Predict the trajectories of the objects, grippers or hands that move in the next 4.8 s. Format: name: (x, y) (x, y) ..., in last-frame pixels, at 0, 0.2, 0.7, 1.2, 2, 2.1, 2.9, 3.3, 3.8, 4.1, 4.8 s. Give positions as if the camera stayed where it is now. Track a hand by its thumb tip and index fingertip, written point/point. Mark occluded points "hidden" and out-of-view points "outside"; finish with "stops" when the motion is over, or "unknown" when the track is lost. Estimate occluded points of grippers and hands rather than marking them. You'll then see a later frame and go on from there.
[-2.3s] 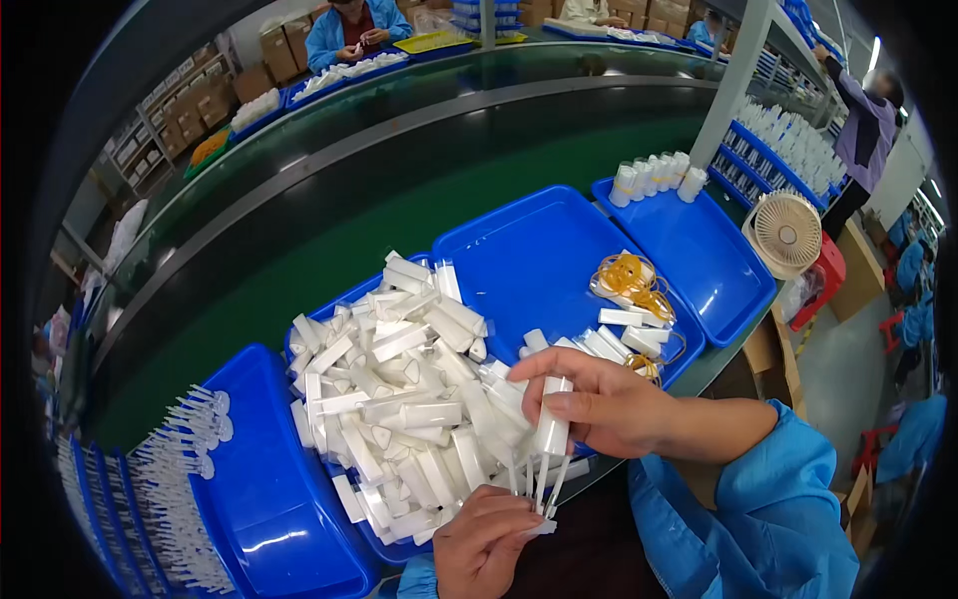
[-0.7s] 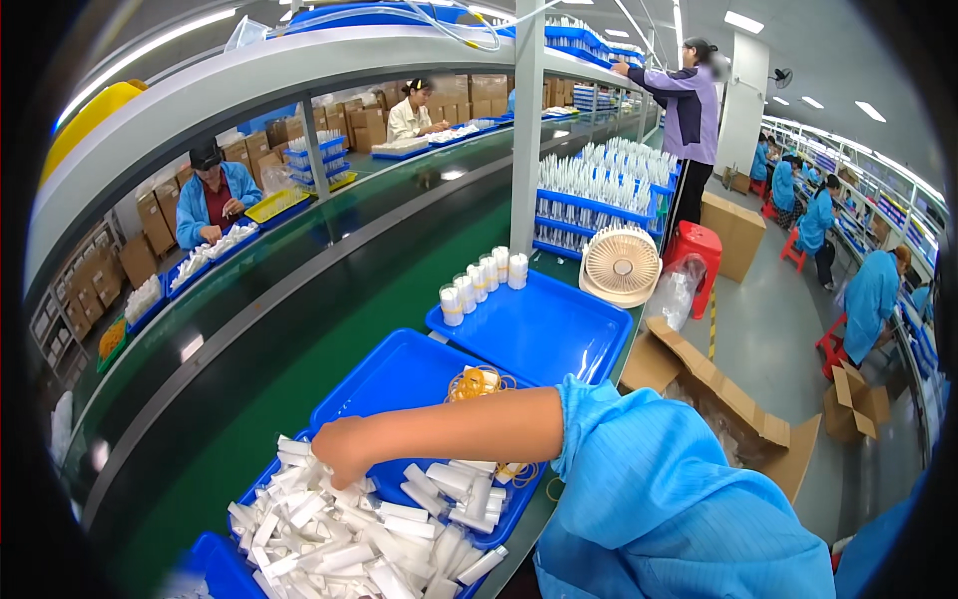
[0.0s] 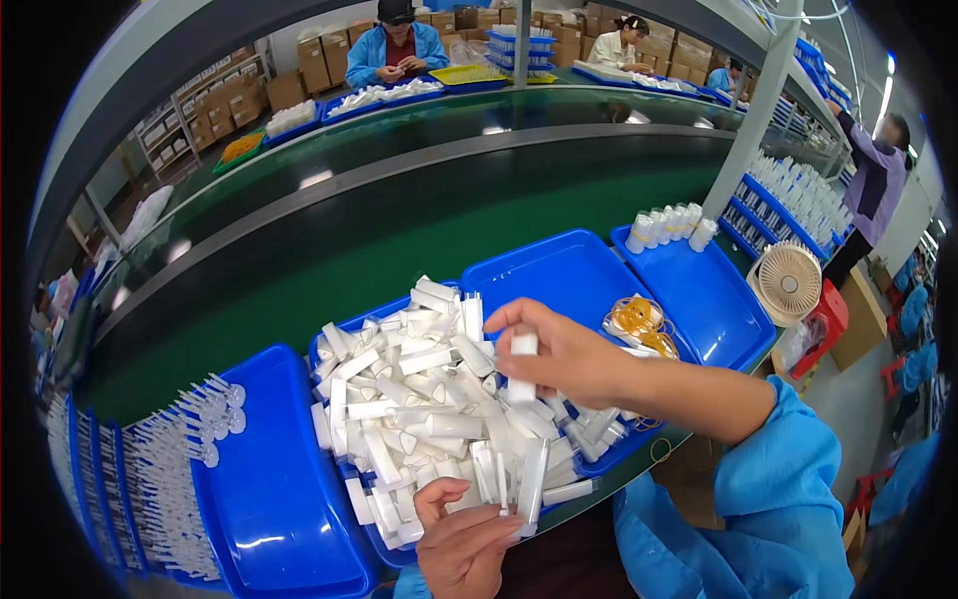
white pronged applicator base: (521, 526) (529, 521) (531, 522) (530, 524) (516, 550) (522, 549) (478, 540) (471, 530) (484, 532) (511, 528) (531, 546)
white wedge-shaped tube: (531, 482) (547, 478) (551, 480) (550, 483) (546, 523) (544, 521) (518, 498) (504, 483) hidden hidden hidden
white wedge-shaped tube: (522, 365) (530, 395) (537, 410) (537, 416) (526, 507) (526, 508) (496, 490) (489, 482) (504, 487) (533, 485) (560, 514)
white wedge-shaped tube: hidden hidden hidden hidden hidden hidden hidden (437, 312) (472, 374) (507, 432) (549, 467)
left hand: (517, 529)/(514, 519) (526, 522)/(525, 517) (530, 524)/(529, 519) (526, 524)/(523, 519) (528, 548)/(493, 531) (527, 546)/(494, 530) (484, 540)/(463, 517) (477, 532)/(459, 518) (487, 534)/(481, 522) (509, 524)/(506, 516) (528, 551)/(532, 549)
right hand: (497, 365)/(486, 332) (513, 390)/(484, 363) (521, 406)/(512, 392) (526, 404)/(520, 402) (518, 512)/(510, 502) (515, 515)/(508, 505) (465, 320)/(454, 303) (459, 319)/(438, 301) (475, 369)/(445, 363) (515, 431)/(476, 432) (563, 489)/(533, 473)

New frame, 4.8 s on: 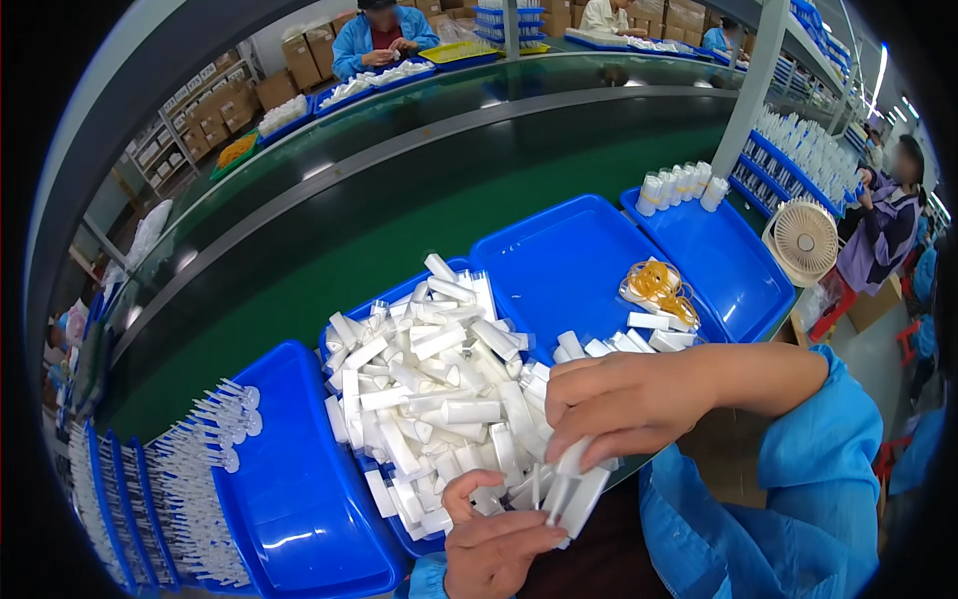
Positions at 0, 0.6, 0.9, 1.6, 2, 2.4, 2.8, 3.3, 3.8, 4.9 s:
white pronged applicator base: (557, 533) (542, 540) (495, 521) (505, 532) (539, 540) (550, 544) (575, 560) (581, 537) (571, 534) (496, 500)
white wedge-shaped tube: (585, 499) (545, 482) (524, 473) hidden hidden hidden hidden hidden hidden hidden
white wedge-shaped tube: (572, 451) (541, 508) (501, 471) (522, 481) (561, 493) (581, 501) (609, 525) hidden hidden hidden
white wedge-shaped tube: hidden hidden hidden (483, 366) (541, 429) (565, 439) (604, 482) (594, 514) hidden hidden
left hand: (554, 538)/(557, 537) (548, 530)/(517, 513) (507, 522)/(480, 509) (510, 529)/(504, 522) (541, 539)/(532, 533) (553, 546)/(547, 536) (576, 568)/(572, 552) (596, 528)/(534, 480) (584, 572)/(609, 507) (549, 480)/(519, 469)
right hand: (588, 474)/(555, 458) (568, 530)/(550, 512) (459, 416)/(437, 393) (499, 375)/(477, 357) (551, 435)/(505, 440) (588, 456)/(532, 459) (623, 486)/(578, 493) (613, 522)/(565, 519) (628, 553)/(604, 541) (576, 427)/(574, 416)

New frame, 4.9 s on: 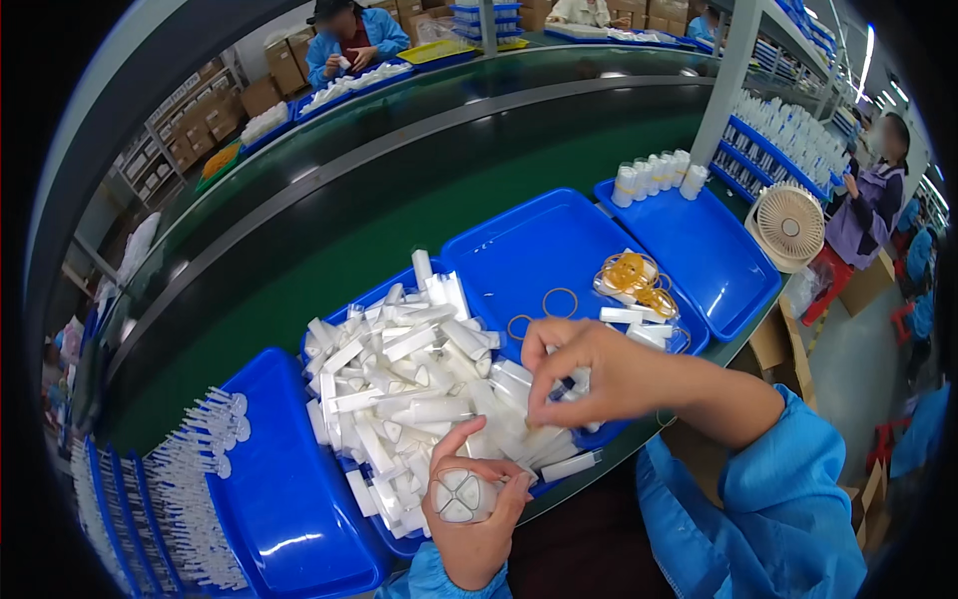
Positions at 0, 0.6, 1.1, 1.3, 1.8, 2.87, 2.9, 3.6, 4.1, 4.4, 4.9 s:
white pronged applicator base: (461, 499) (461, 594) (484, 518) (450, 514) (511, 506) (677, 183) stops
yellow rubber band: (531, 430) (549, 529) (514, 564) (544, 537) (493, 515) (677, 187) (675, 187) hidden hidden hidden hidden
white pronged applicator base: hidden hidden hidden hidden hidden hidden hidden (230, 423) (248, 474) (349, 555) (492, 518)
white wedge-shaped tube: hidden hidden hidden hidden hidden hidden hidden hidden (482, 308) (507, 279) (506, 386)
left hand: (521, 478)/(490, 468) outside (529, 514)/(412, 423) (512, 521)/(404, 424) (548, 513)/(434, 431) (293, 539)/(280, 516) (282, 535)/(272, 514) (240, 443)/(229, 422) (256, 490)/(244, 480) (345, 563)/(323, 552) (488, 525)/(470, 513)
right hand: (544, 424)/(543, 414) (576, 489)/(572, 482) outside (673, 502)/(622, 522) (538, 523)/(499, 487) (682, 181)/(684, 162) (679, 182)/(681, 162) (510, 267)/(471, 261) (496, 303)/(481, 298) (499, 292)/(487, 283) (504, 371)/(479, 349)

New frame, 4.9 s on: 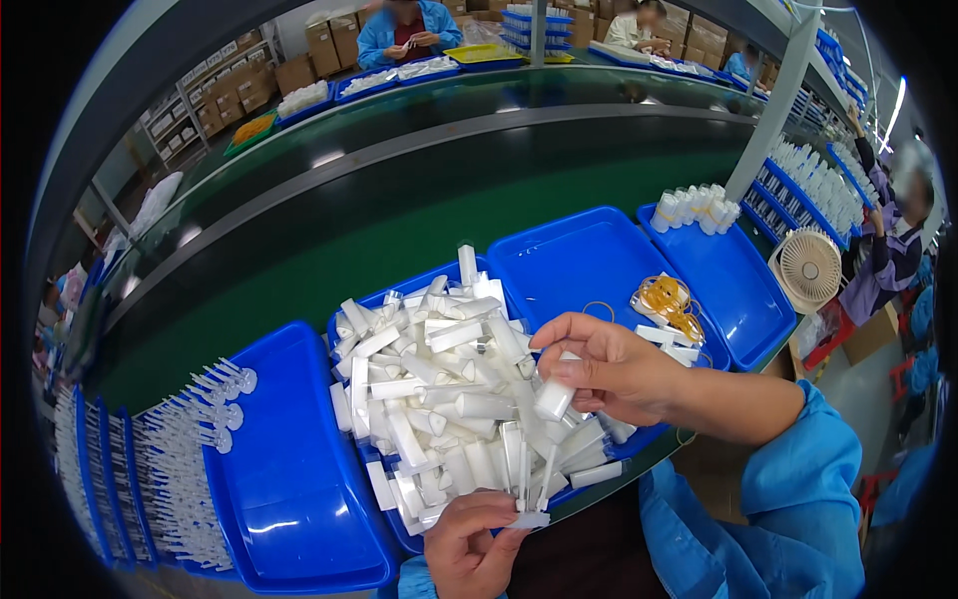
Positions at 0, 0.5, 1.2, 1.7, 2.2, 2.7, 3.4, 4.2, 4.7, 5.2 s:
white pronged applicator base: (528, 518) (548, 513) (552, 520) (505, 515) (518, 516) (534, 502) (540, 521) (478, 522) (513, 509) (535, 523)
white wedge-shaped tube: (558, 388) (563, 411) (573, 455) (507, 465) (534, 466) (549, 463) (561, 483) (507, 476) hidden hidden
white wedge-shaped tube: hidden hidden hidden hidden (504, 302) (533, 389) (548, 436) (490, 470) (532, 464) (556, 481)
white wedge-shaped tube: hidden hidden hidden hidden hidden hidden hidden (446, 335) (513, 391) (545, 420)
left hand: (522, 526)/(509, 512) (536, 512)/(538, 507) (537, 521)/(540, 514) (511, 516)/(485, 500) (517, 516)/(512, 508) (534, 503)/(534, 496) (531, 523)/(538, 523) (486, 526)/(458, 507) (509, 509)/(506, 501) (526, 522)/(528, 520)
right hand: (561, 372)/(533, 349) (557, 416)/(550, 398) (571, 462)/(562, 443) (492, 342)/(460, 301) (485, 334)/(474, 291) (512, 384)/(513, 369) (534, 429)/(531, 416) (459, 337)/(441, 317) (502, 373)/(489, 371) (535, 422)/(539, 407)

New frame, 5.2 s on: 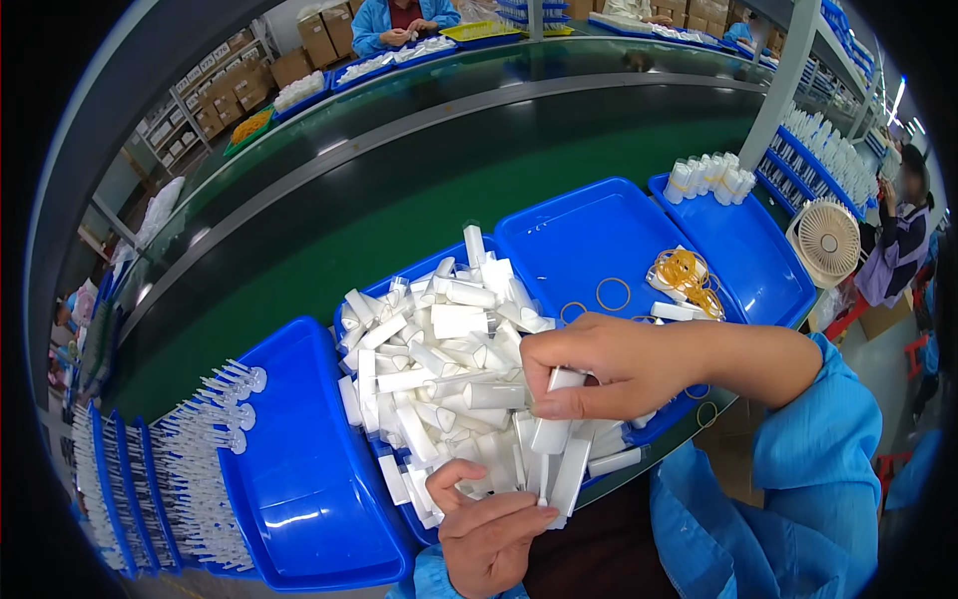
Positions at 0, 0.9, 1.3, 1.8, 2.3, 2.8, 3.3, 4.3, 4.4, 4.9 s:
white pronged applicator base: (549, 518) (501, 520) (504, 522) (502, 510) (533, 508) (552, 513) (560, 510) (611, 531) (617, 551) (601, 532)
white wedge-shaped tube: (570, 475) (542, 464) (539, 479) hidden hidden hidden hidden hidden hidden hidden
white wedge-shaped tube: (557, 412) (512, 465) (511, 467) (517, 460) (547, 457) (570, 465) (579, 467) hidden hidden hidden
white wedge-shaped tube: hidden hidden hidden (459, 295) (528, 359) (551, 385) (570, 405) (623, 490) (629, 522) hidden
left hand: (540, 517)/(542, 516) (507, 513)/(488, 501) (503, 521)/(487, 505) (515, 511)/(485, 494) (532, 508)/(523, 503) (546, 508)/(544, 506) (551, 506)/(552, 503) (617, 544)/(542, 461) (595, 565)/(569, 435) (614, 533)/(626, 494)
right hand: (546, 414)/(550, 398) (468, 302)/(463, 271) (475, 302)/(472, 277) (474, 308)/(457, 295) (513, 364)/(478, 340) (534, 367)/(517, 367) (563, 398)/(564, 380) (615, 492)/(609, 479) (621, 525)/(616, 509) (597, 573)/(574, 530)

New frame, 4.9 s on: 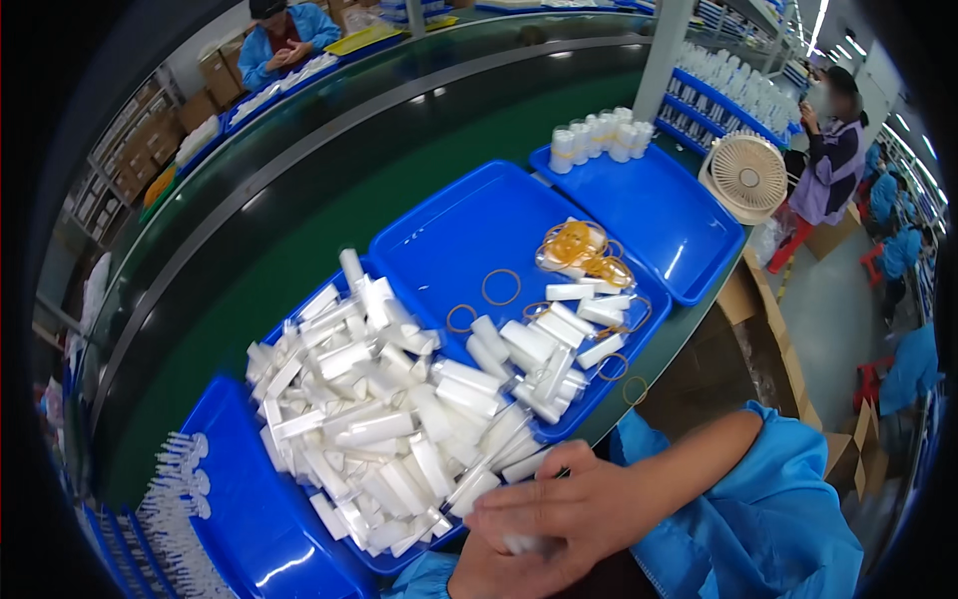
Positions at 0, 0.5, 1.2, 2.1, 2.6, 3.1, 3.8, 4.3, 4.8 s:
white pronged applicator base: (522, 544) (522, 532) (501, 519) hidden hidden (642, 134) (614, 150) stops
white pronged applicator base: hidden hidden hidden hidden hidden hidden (194, 477) (184, 431) (285, 562)
left hand: (529, 546)/(542, 501) (578, 549)/(561, 532) (558, 533)/(537, 520) (475, 573)/(288, 580) (541, 540)/(475, 486) (301, 596)/(235, 585) (224, 508)/(202, 484) (199, 444)/(189, 435) (290, 574)/(275, 568)
right hand: (538, 580)/(488, 547) (620, 380)/(621, 369) (535, 505)/(557, 490) (549, 564)/(506, 590) (533, 562)/(504, 544) (636, 143)/(637, 124) (612, 140)/(621, 114) (379, 256)/(344, 262) (391, 276)/(369, 274)

